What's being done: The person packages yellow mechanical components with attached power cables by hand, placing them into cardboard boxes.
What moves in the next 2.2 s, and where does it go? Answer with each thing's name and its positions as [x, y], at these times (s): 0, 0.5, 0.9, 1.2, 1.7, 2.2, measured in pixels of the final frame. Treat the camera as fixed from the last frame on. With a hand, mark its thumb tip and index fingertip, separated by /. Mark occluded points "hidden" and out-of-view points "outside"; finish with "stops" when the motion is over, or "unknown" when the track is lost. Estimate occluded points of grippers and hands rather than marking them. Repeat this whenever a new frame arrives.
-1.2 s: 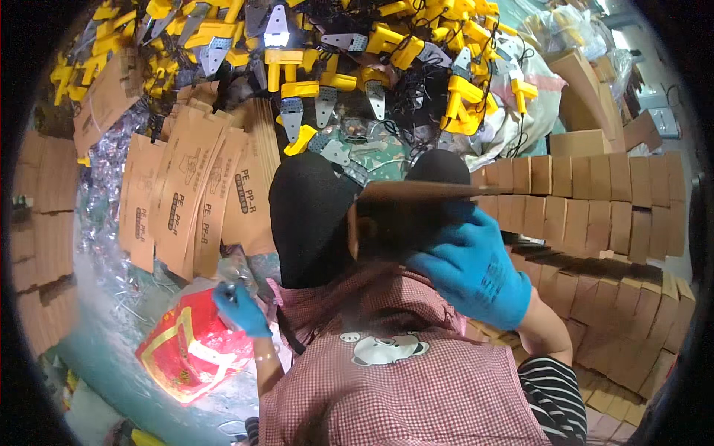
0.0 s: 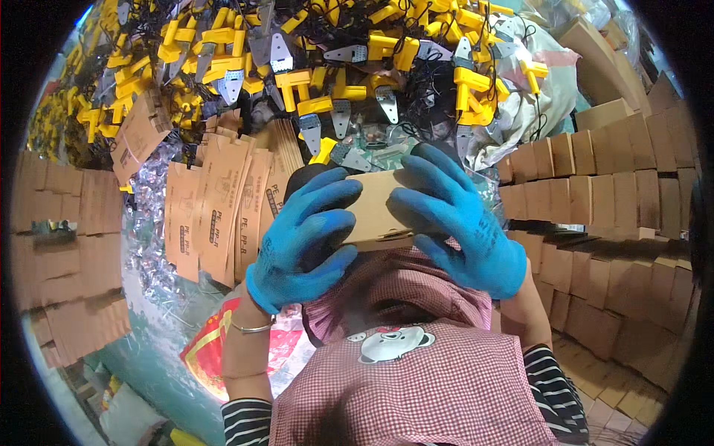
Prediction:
small brown cardboard box: [379, 209] [365, 201] [392, 212] [414, 218] [411, 217] [430, 224]
left hand: [350, 252]/[351, 217] [344, 241]/[345, 225] [380, 192]/[382, 174] [394, 194]/[403, 178] [387, 214]/[394, 192] [418, 251]/[425, 203]
right hand: [419, 234]/[404, 188] [413, 225]/[389, 190] [409, 270]/[412, 259] [420, 256]/[417, 246] [429, 251]/[418, 242] [449, 243]/[457, 198]

